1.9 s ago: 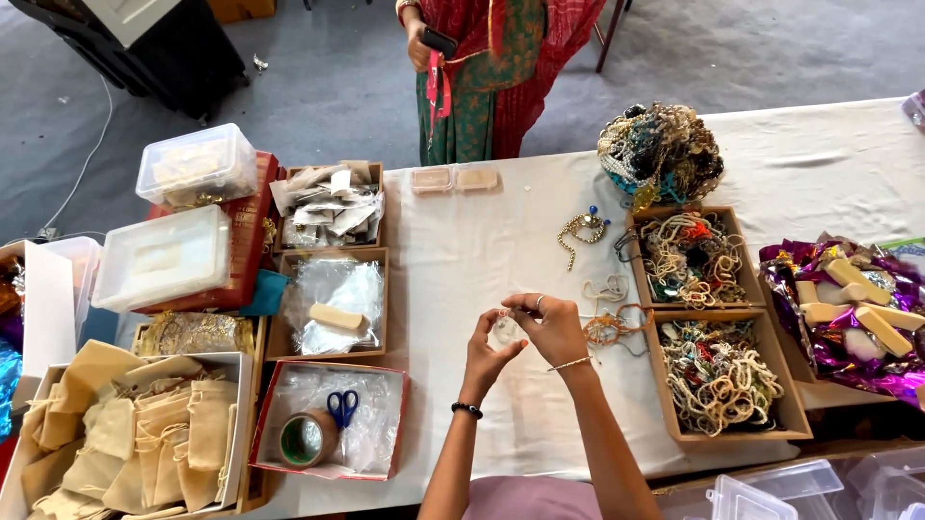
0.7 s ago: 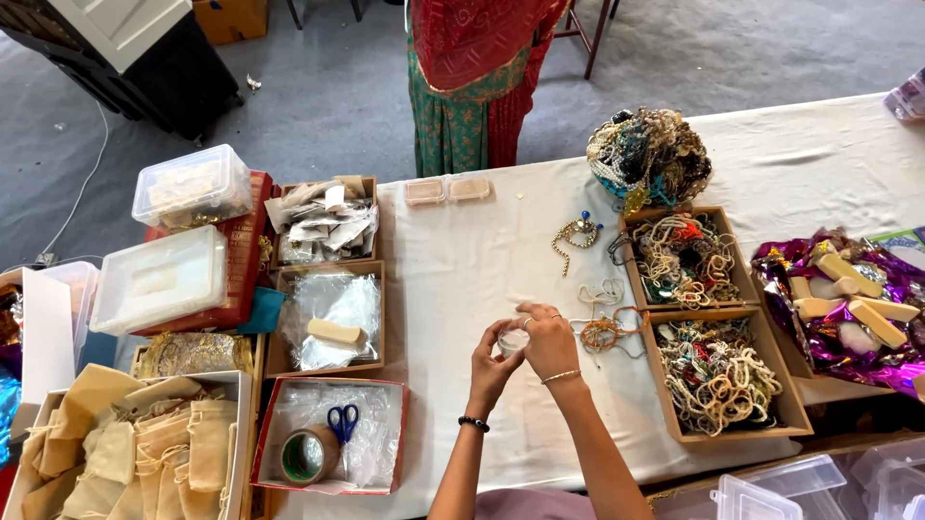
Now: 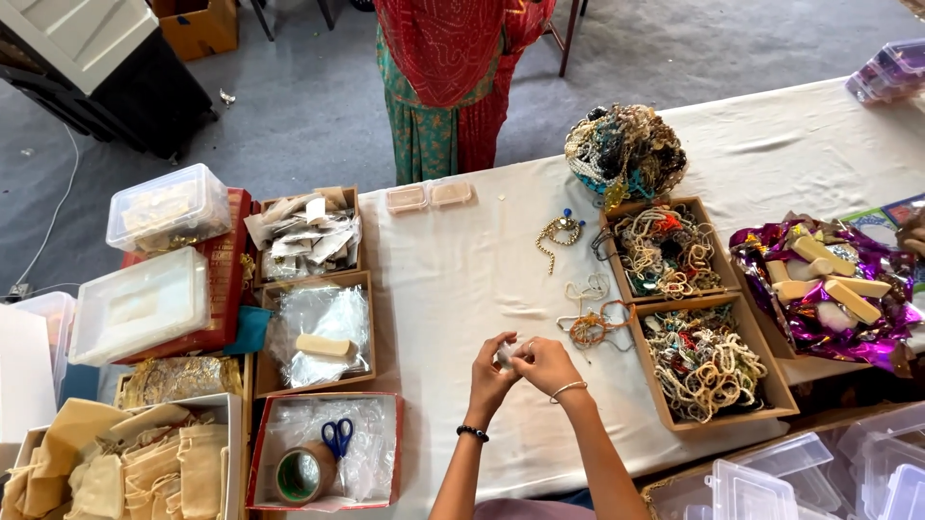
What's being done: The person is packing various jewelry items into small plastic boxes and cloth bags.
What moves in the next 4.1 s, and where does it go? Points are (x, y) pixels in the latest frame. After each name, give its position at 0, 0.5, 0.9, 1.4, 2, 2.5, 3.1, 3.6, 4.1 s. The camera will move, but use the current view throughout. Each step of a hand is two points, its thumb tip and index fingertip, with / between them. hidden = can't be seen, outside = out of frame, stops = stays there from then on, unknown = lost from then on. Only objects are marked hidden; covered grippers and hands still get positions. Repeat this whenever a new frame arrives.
small clear plastic bag with jewelry: (507, 352) (506, 342) (510, 345) (497, 349) (496, 342) (505, 334) (500, 324) stops
left hand: (527, 363)/(514, 332) (529, 355)/(508, 329) (530, 353)/(515, 332) (500, 354)/(500, 339) (501, 341)/(491, 330) (502, 336)/(499, 327) (488, 318)/(490, 316) stops
right hand: (518, 359)/(518, 355) (515, 341)/(516, 332) (517, 348)/(513, 335) (512, 347)/(506, 334) (512, 346)/(507, 341) (506, 336)/(503, 326) (501, 311)/(500, 313) stops

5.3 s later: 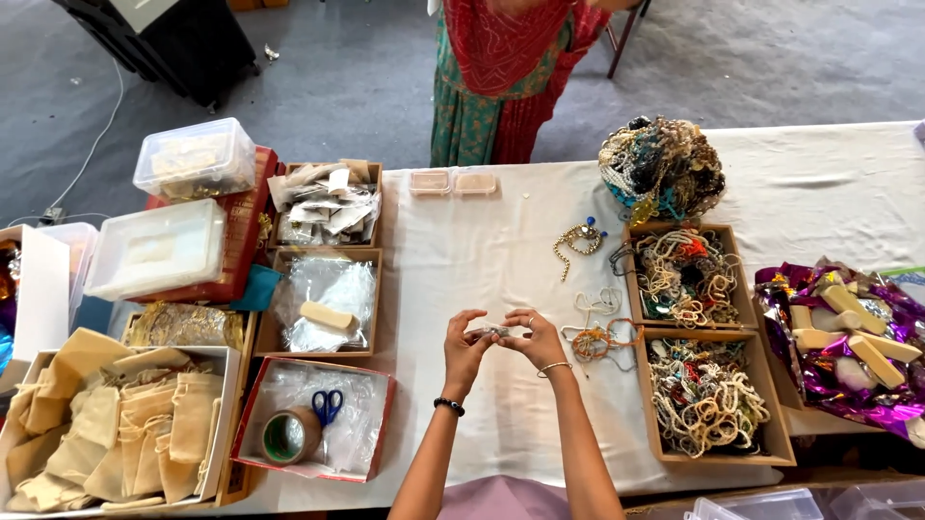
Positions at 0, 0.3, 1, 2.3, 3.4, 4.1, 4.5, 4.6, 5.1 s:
small clear plastic bag with jewelry: (491, 334) (494, 336) (495, 339) (516, 346) (516, 353) hidden hidden hidden hidden
beige cloth drawstring pouch: hidden hidden hidden (298, 310) (480, 330) (482, 344) (478, 341) (476, 339) (473, 332)
left hand: (495, 333)/(484, 311) (492, 338)/(485, 319) (448, 349)/(444, 332) (330, 346)/(322, 335) (500, 342)/(496, 340) (510, 350)/(508, 348) (504, 350)/(502, 347) (502, 350)/(500, 347) (498, 345)/(497, 342)
right hand: (499, 341)/(503, 324) (499, 344)/(503, 330) (503, 339)/(504, 332) (523, 348)/(527, 345) (521, 350)/(522, 346) (509, 358)/(507, 359) (507, 355)/(502, 353) (505, 357)/(501, 356) (513, 330)/(492, 338)

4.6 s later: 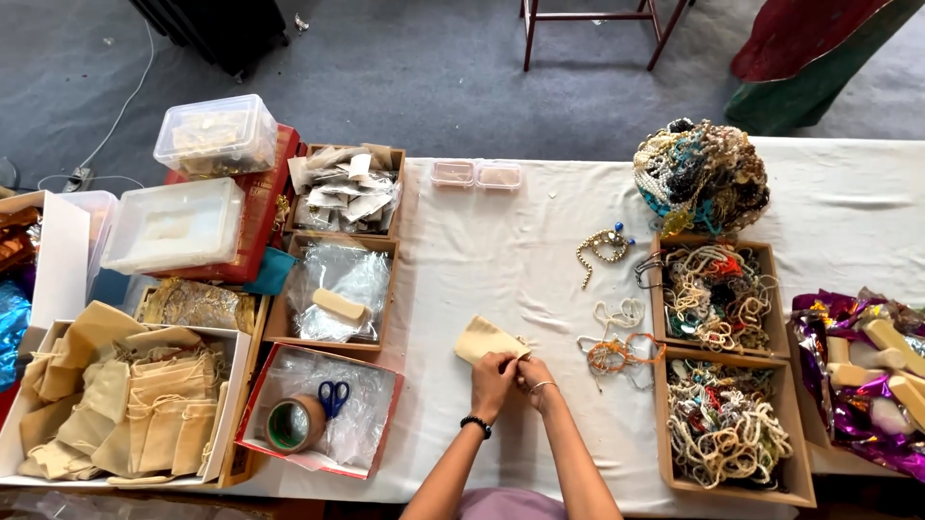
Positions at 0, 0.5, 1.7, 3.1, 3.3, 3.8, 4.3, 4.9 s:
beige cloth drawstring pouch: (488, 342) (486, 337) (508, 333) (502, 334) (502, 332) (503, 327) (505, 322) (504, 369)
left hand: (515, 359)/(513, 355) (511, 354)/(510, 350) (490, 325)/(494, 316) (495, 360)/(498, 358) (498, 369)/(493, 367) (493, 344)/(499, 339) (498, 356)/(500, 345) (489, 358)/(485, 351)
right hand: (517, 361)/(512, 360) (528, 336)/(505, 342) (529, 330)/(536, 313) (519, 355)/(512, 347) (518, 361)/(514, 357) (519, 340)/(513, 333) (518, 352)/(514, 344) (512, 357)/(511, 356)

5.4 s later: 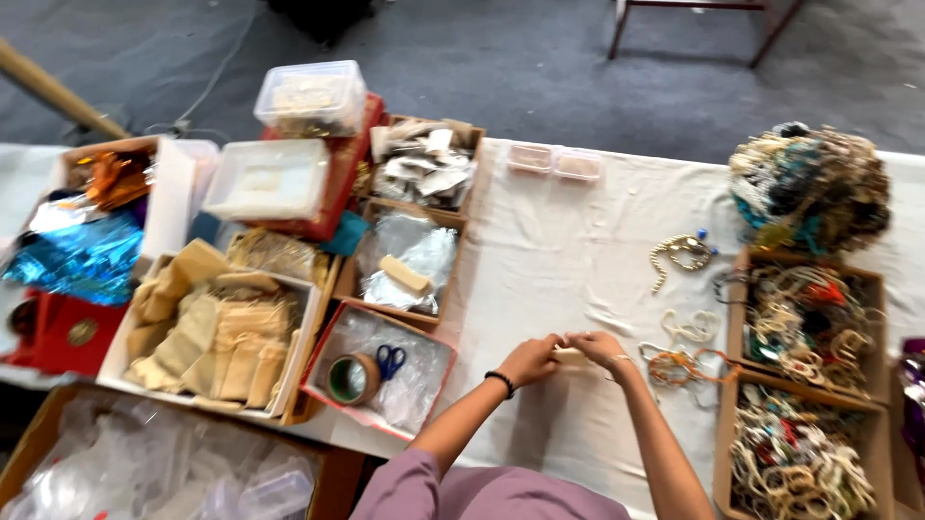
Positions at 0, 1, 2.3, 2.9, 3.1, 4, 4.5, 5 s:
beige cloth drawstring pouch: (569, 354) (570, 329) (529, 394) (597, 424) (603, 397) (550, 345) stops
small clear hinged plastic box: hidden (166, 519) (534, 350) (559, 359) (560, 364) (551, 357) (554, 356) (556, 349)
left hand: (554, 359)/(561, 342) (226, 493)/(192, 489) (501, 312)/(539, 329) (548, 355)/(541, 330) (558, 391)/(548, 336) (547, 373)/(535, 327) (543, 372)/(531, 329) (540, 357)/(530, 320)
right hand: (567, 338)/(570, 349) (579, 331)/(581, 329) (548, 399)/(547, 387) (609, 420)/(602, 413) (617, 398)/(622, 390) (556, 340)/(572, 335) (572, 335)/(580, 321) (580, 373)/(581, 318)

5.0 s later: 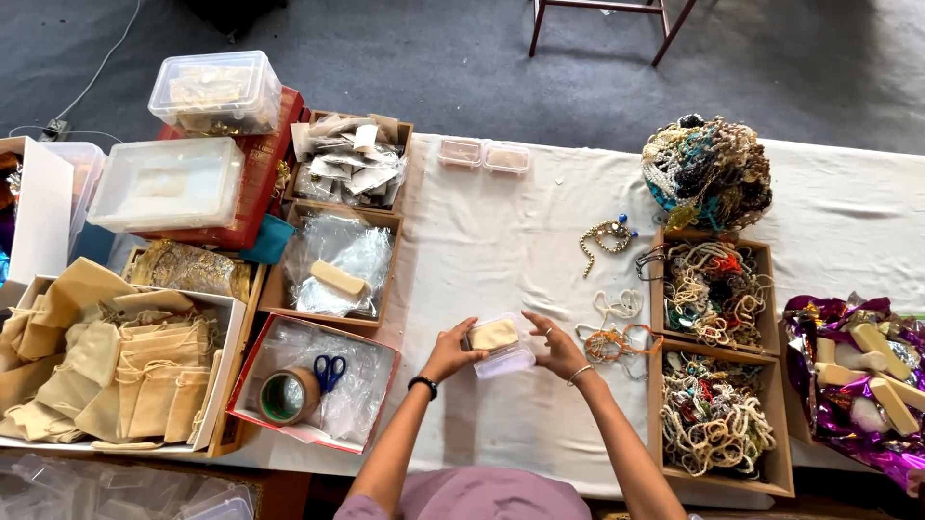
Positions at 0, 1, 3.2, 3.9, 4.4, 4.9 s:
small clear hinged plastic box: (500, 344) (496, 339) (554, 157) stops
white pearl necklace: (619, 306) (619, 306) (619, 306) (619, 306) (631, 300) (587, 313)
orange and white cord necklace with pendant: (607, 345) (607, 345) (607, 345) (632, 354) (628, 367) (624, 380)
left hand: (486, 354)/(473, 318) (478, 350)/(471, 329) (486, 334)/(505, 331) (502, 388)/(511, 393) (510, 395)/(517, 399) (531, 360)/(521, 337)
right hand: (525, 365)/(522, 311) (513, 344)/(503, 318) (517, 279)/(512, 273) (628, 377)/(627, 371) (615, 320)/(612, 302) (586, 316)/(581, 310)

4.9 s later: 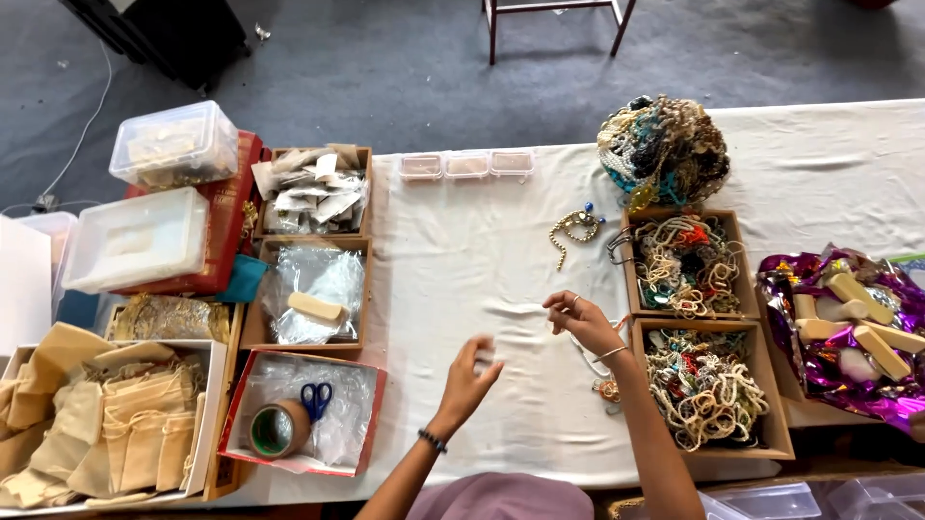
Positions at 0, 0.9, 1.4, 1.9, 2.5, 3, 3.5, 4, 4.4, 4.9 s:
white pearl necklace: (549, 311) (494, 324) (491, 315) (483, 319) (501, 308) (488, 331) (505, 352) (480, 319) (504, 334) (498, 337)
left hand: (502, 364)/(490, 342) (468, 374)/(487, 354) (495, 350)/(491, 344) (477, 335)/(466, 321) (483, 314)/(492, 316) (441, 333)/(456, 323) (477, 333)/(507, 344) (455, 302)/(482, 305) (493, 318)/(496, 340) (483, 312)/(506, 335)
right hand: (550, 313)/(546, 308) (501, 367)/(497, 369) (490, 321)/(506, 303) (496, 312)/(502, 311) (524, 294)/(533, 278) (519, 334)/(520, 326) (522, 330)/(517, 324) (496, 326)/(493, 317) (512, 326)/(505, 318) (512, 324)/(501, 308)

